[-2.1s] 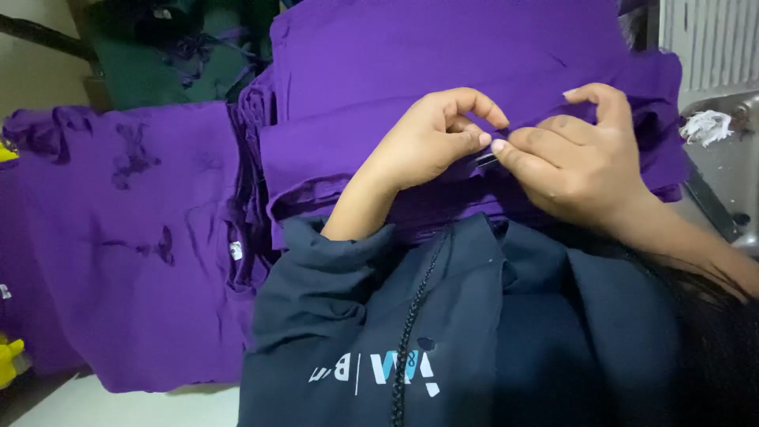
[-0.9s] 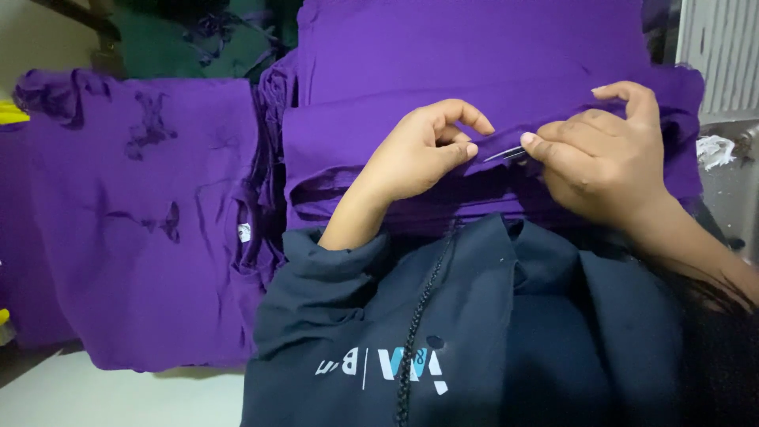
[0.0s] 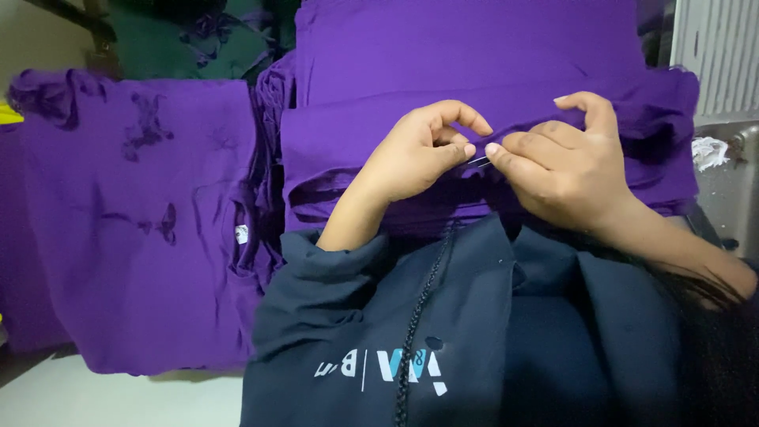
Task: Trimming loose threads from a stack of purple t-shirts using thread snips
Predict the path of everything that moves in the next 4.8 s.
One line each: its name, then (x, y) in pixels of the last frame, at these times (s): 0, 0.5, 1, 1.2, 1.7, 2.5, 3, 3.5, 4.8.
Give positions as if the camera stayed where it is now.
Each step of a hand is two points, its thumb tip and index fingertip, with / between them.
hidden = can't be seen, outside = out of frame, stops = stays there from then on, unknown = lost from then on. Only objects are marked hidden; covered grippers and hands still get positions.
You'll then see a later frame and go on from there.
thread snips: (482, 161) (465, 162) (450, 164) (446, 166) (455, 165) (414, 168) (399, 178) (386, 177) (377, 180)
purple t-shirt: (486, 101) (474, 108) (465, 112) (464, 113) (462, 112) (453, 112) (441, 116) (429, 115) (419, 118)
left hand: (473, 147)/(485, 136) (454, 155)/(465, 136) (431, 151)/(446, 144) (430, 152)/(445, 145) (431, 157)/(443, 146) (413, 146)/(427, 128) (394, 165)/(399, 156) (391, 153)/(393, 145) (357, 177)/(366, 169)
right hand: (501, 144)/(495, 156) (481, 145)/(482, 158) (475, 140)/(474, 160) (471, 142)/(468, 157) (489, 146)/(471, 157) (425, 147)/(428, 162) (410, 154)/(420, 170) (396, 155)/(406, 171) (394, 158)/(393, 169)

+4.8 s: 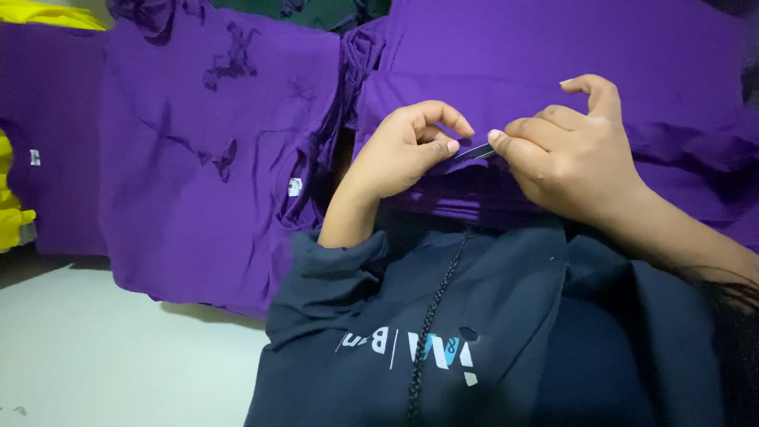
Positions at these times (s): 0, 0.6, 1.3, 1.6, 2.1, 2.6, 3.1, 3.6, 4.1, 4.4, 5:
thread snips: (478, 151) (472, 154) (462, 151) (463, 145) (457, 151) (461, 151) (446, 142) (452, 136) stops
purple t-shirt: (546, 95) (542, 92) (536, 83) (533, 86) (536, 86) (527, 86) (521, 82) (523, 80) (524, 81) (523, 77) (521, 75)
left hand: (456, 144)/(469, 138) (456, 142)/(469, 138) (454, 133)/(464, 119) (437, 146)/(451, 132) (447, 141)/(460, 130) (451, 137)/(461, 131) (447, 126)/(459, 114) (425, 141)/(442, 122) (433, 135)/(449, 121) (436, 135)/(451, 118) (445, 130)/(457, 116)
right hand: (504, 132)/(498, 143) (489, 130)/(493, 148) (479, 129)/(475, 140) (482, 123)/(484, 142) (477, 124)/(476, 141) (478, 127)/(480, 143) (463, 121)/(463, 132) (477, 112)/(477, 127) (491, 114)/(478, 120) (486, 115)/(475, 129) (470, 110)/(472, 126)

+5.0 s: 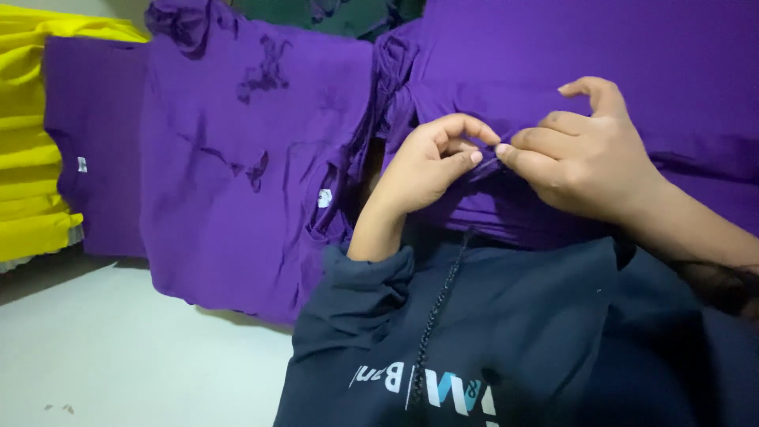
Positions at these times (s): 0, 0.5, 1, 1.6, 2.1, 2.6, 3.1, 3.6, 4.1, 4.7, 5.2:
thread snips: (492, 163) (488, 155) (486, 161) (487, 173) (490, 175) (535, 142) (727, 145) outside outside outside outside
purple t-shirt: (567, 100) (552, 102) (553, 110) (560, 118) (568, 120) (591, 127) (705, 160) (695, 139) (728, 161) (707, 165) (730, 154)
left hand: (480, 155)/(494, 141) (472, 163)/(479, 140) (454, 169)/(471, 153) (466, 170)/(479, 156) (472, 168)/(485, 154) (452, 165)/(469, 135) (561, 186)/(607, 182) (541, 190)/(490, 104) (431, 198)/(446, 169) (414, 218)/(442, 186) outside
right hand: (509, 137)/(511, 154) (498, 133)/(514, 152) (518, 137)/(504, 147) (510, 149)/(507, 160) (517, 147)/(508, 163) (570, 140)/(555, 127) (713, 200)/(738, 100) outside outside outside outside

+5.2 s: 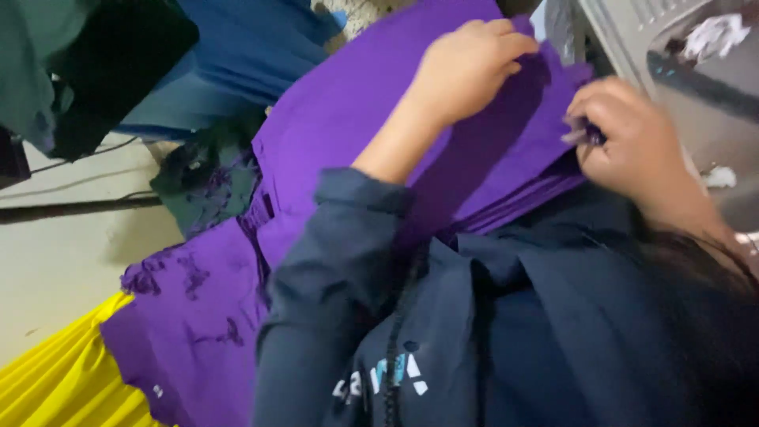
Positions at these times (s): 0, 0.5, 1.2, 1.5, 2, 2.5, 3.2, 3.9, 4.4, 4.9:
thread snips: (585, 134) (603, 120) (618, 153) (619, 65) outside (476, 24) (457, 99) (496, 59) (482, 65) (464, 102)
purple t-shirt: (415, 148) (423, 95) (430, 119) (409, 103) (394, 120) (383, 124) (391, 115) (388, 115) (392, 120) (393, 112)
left hand: (515, 68)/(533, 47) (523, 34)/(537, 27) outside (553, 150)/(576, 100) (498, 171)/(515, 151) (408, 78)/(390, 45) (417, 108)/(413, 109) (437, 103)/(421, 55) (433, 97)/(430, 94) (417, 89)/(419, 91)
right hand: (583, 128)/(571, 121) (604, 117)/(587, 111) (612, 163)/(604, 151) (585, 57)/(591, 68) outside (436, 21)/(456, 23) (429, 82)/(442, 88) (451, 60)/(470, 64) (444, 74)/(452, 55) (442, 83)/(438, 89)

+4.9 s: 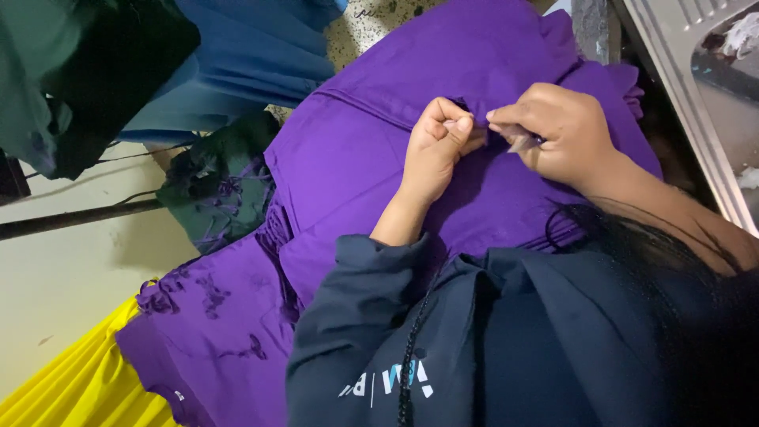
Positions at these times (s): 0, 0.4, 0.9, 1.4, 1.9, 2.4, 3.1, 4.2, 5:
thread snips: (523, 140) (528, 128) (512, 147) (521, 145) (519, 147) (524, 123) (516, 128) (513, 129) (502, 130)
left hand: (465, 119)/(467, 121) (484, 134)/(470, 116) (482, 132)/(482, 103) (497, 141)/(500, 128) (491, 144)/(493, 130) (481, 131)/(472, 130) (485, 133)/(477, 131) (481, 130)/(471, 127) (488, 134)/(481, 131)
right hand: (499, 118)/(493, 123) (514, 113)/(510, 125) (516, 122)/(498, 125) (507, 123)/(502, 135) (492, 129)/(498, 136) (507, 141)/(514, 109) (503, 148)/(527, 121) (504, 149)/(524, 122) (501, 149)/(524, 130)

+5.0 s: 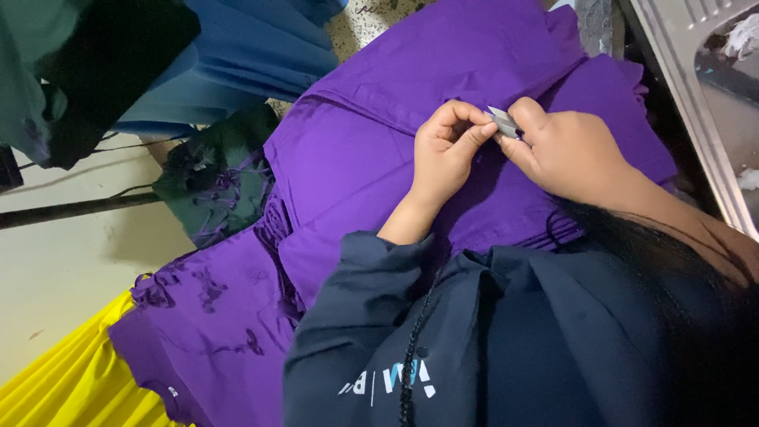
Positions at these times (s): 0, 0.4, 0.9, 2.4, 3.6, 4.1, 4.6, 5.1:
thread snips: (505, 123) (516, 117) (523, 113) (517, 118) (541, 105) (527, 116) (525, 120) (536, 165)
purple t-shirt: (439, 142) (440, 143) (442, 143) (451, 147) (483, 174) (490, 179) (492, 180) (496, 182)
left hand: (491, 125)/(485, 122) (496, 128)/(489, 128) (465, 108)/(456, 111) (466, 118)/(468, 113) (470, 135)/(473, 139) (496, 148)/(500, 145) (487, 154)/(489, 168) (490, 175)/(479, 166)
right hand: (504, 143)/(527, 124) (515, 133)/(532, 116) (500, 130)/(519, 105) (501, 131)/(498, 122) (522, 125)/(517, 122) (513, 135)/(508, 128) (507, 140)/(503, 132) (546, 186)/(556, 162)

